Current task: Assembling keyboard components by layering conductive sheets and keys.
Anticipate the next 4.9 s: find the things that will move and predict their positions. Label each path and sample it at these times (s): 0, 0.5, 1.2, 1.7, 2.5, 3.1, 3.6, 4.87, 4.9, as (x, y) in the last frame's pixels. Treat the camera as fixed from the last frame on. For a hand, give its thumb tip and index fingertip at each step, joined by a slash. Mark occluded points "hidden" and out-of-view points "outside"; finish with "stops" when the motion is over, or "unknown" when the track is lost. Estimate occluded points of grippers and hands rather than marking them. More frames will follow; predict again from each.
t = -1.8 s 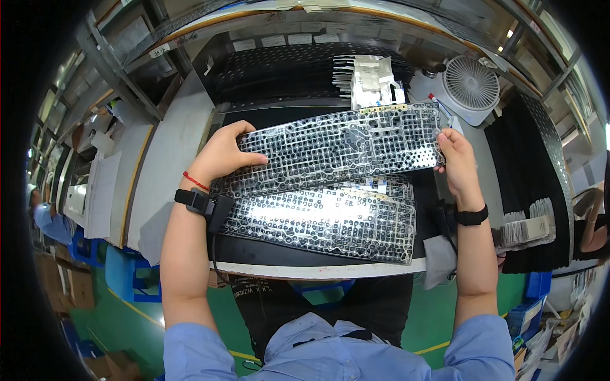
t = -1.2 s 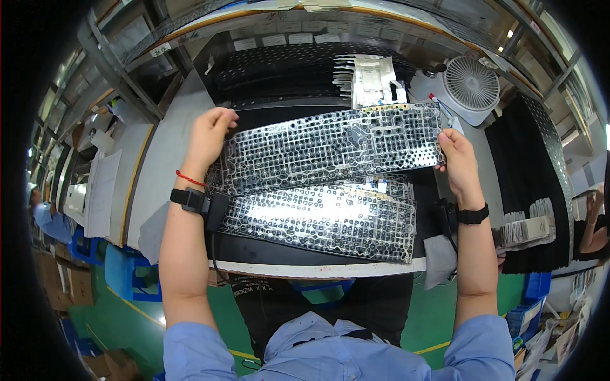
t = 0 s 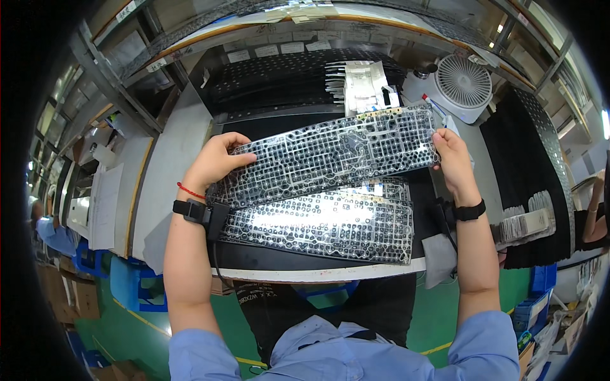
keyboard membrane sheet with black backing: (332, 152) (331, 152) (336, 139) (345, 122) (335, 104) (336, 113) (302, 66) stops
keyboard membrane sheet with black backing: (315, 223) (315, 223) (315, 223) (315, 223) (315, 223) (315, 223) (315, 223) (330, 150) (330, 149)
left hand: (250, 145)/(251, 151) (220, 121)/(226, 124) (228, 120)/(226, 108) (226, 126)/(232, 128) (199, 116)/(213, 116) (210, 117)/(217, 119) (196, 115)/(204, 108) (220, 120)/(234, 124) (219, 121)/(233, 124)
right hand: (435, 134)/(428, 138) (434, 134)/(427, 138) (440, 130)/(432, 133) (443, 128)/(433, 131) (460, 125)/(450, 125) (453, 130)/(454, 119) (414, 157)/(416, 153) (434, 136)/(429, 140) (435, 135)/(429, 139)

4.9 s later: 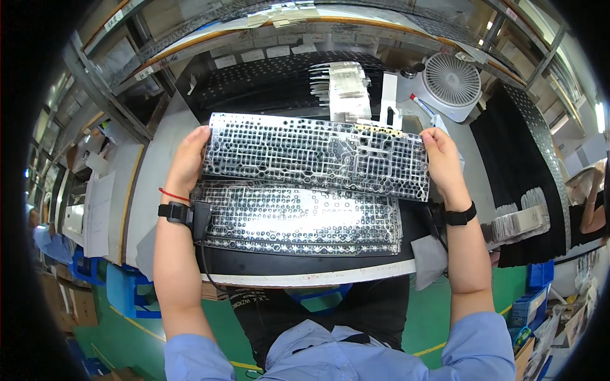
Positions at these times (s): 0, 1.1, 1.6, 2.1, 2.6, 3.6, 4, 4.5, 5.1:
keyboard membrane sheet with black backing: (315, 152) (316, 136) (319, 137) (319, 114) (318, 119) (297, 85) (288, 71) stops
keyboard membrane sheet with black backing: (297, 214) (297, 214) (297, 214) (297, 214) (297, 214) (297, 214) (297, 214) (299, 210) (309, 192)
left hand: (206, 127)/(220, 129) (200, 124)/(211, 125) (202, 126)/(213, 127) (185, 123)/(197, 126) (196, 123)/(202, 120) (178, 126)/(185, 119) (187, 124)/(193, 115) (197, 124)/(205, 119) (198, 125)/(209, 123)
right hand: (423, 135)/(417, 139) (434, 127)/(425, 130) (433, 126)/(426, 132) (446, 127)/(436, 130) (435, 131)/(438, 118) (449, 127)/(447, 115) (391, 193)/(392, 166) (392, 181)/(392, 177) (402, 153)/(401, 155)

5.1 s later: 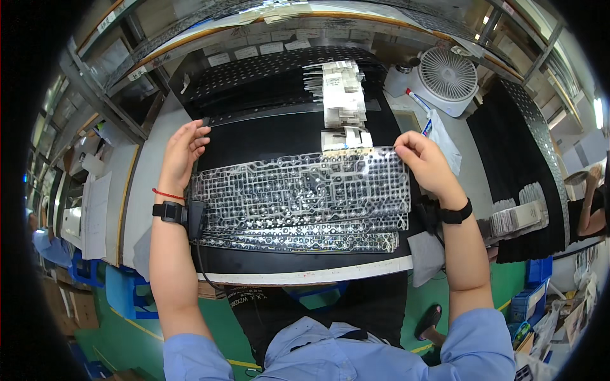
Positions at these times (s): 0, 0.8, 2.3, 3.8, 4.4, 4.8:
keyboard membrane sheet with black backing: (303, 189) (308, 133) (313, 134) (281, 67) stops
keyboard membrane sheet with black backing: (303, 230) (303, 230) (303, 230) (303, 230) (314, 156) (313, 129)
left hand: (191, 124)/(203, 122) (191, 122)/(202, 122) (192, 123)/(201, 125) (184, 123)/(194, 116) (202, 127)/(214, 133) (196, 125)/(205, 127)
right hand: (397, 148)/(397, 151) (428, 122)/(416, 122) (431, 123)/(424, 126) (391, 189)/(390, 173) (418, 131)/(411, 131) (427, 121)/(418, 122)

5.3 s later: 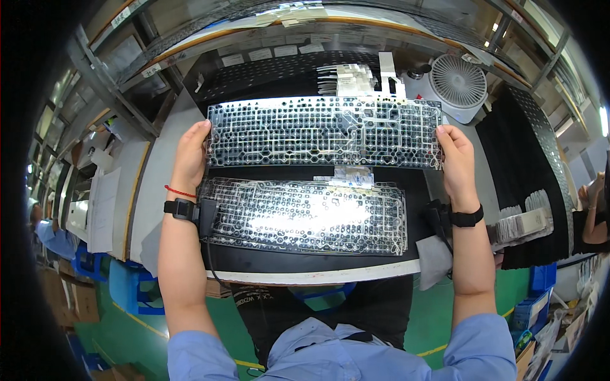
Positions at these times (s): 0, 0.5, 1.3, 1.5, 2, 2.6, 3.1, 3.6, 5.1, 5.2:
keyboard membrane sheet with black backing: (325, 131) (326, 133) (324, 115) (324, 124) (313, 101) (294, 71) stops
keyboard membrane sheet with black backing: (305, 216) (305, 216) (305, 216) (305, 216) (305, 216) (305, 216) (315, 195) (321, 161) (323, 122) (322, 122)
left hand: (207, 122)/(218, 123) (207, 122)/(218, 123) (188, 123)/(199, 123) (189, 118)/(200, 112) (193, 122)/(199, 122) (195, 121)/(205, 116) (200, 122)/(211, 120) (211, 124)/(220, 125) (205, 123)/(216, 121) (205, 123)/(216, 122)
right hand: (440, 128)/(431, 131) (440, 129)/(431, 131) (456, 126)/(444, 128) (460, 127)/(450, 125) (450, 127)/(444, 117) (398, 206)/(396, 183) (408, 159)/(405, 159) (429, 134)/(420, 134) (436, 129)/(429, 134) (437, 129)/(429, 135)

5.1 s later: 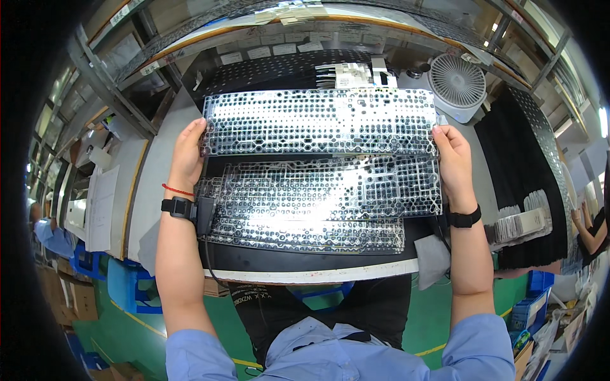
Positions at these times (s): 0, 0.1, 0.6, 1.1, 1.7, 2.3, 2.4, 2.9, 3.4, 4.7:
keyboard membrane sheet with black backing: (321, 121) (321, 121) (321, 120) (319, 132) (306, 99) (293, 68) stops
keyboard membrane sheet with black backing: (332, 190) (331, 190) (327, 199) (327, 199) (327, 199) (323, 200) (322, 197) (319, 156) (323, 146) (296, 177)
left hand: (203, 121)/(214, 120) (203, 121)/(214, 120) (203, 120)/(213, 119) (188, 117)/(202, 111) (187, 118)/(196, 116) (192, 120)/(201, 114) (196, 119)/(206, 116) (211, 124)/(220, 126) (208, 122)/(211, 112) (262, 138)/(267, 141)
right hand: (435, 129)/(428, 134) (436, 128)/(428, 134) (437, 127)/(430, 131) (447, 127)/(442, 121) (446, 126)/(440, 115) (401, 178)/(404, 177) (403, 173)/(404, 172) (421, 140)/(416, 139) (425, 135)/(418, 132) (388, 176)/(379, 161)

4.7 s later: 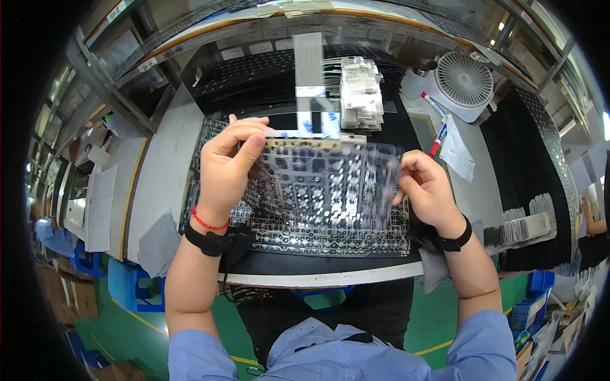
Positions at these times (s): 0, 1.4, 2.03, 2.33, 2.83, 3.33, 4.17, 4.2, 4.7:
keyboard membrane sheet with black backing: (300, 178) (320, 146) (336, 124) (345, 124) (334, 124) (329, 127) stops
left hand: (265, 137)/(271, 140) (283, 200)/(289, 215) (205, 116)/(216, 111) (214, 121)/(220, 120) (214, 119)/(225, 119) (209, 119)/(221, 117) (205, 119)/(216, 116) stops
right hand: (396, 177)/(387, 162) (413, 147)/(406, 143) (439, 131)/(432, 125) (440, 130)/(434, 126) (445, 128)/(436, 125) (445, 130)/(435, 128) stops

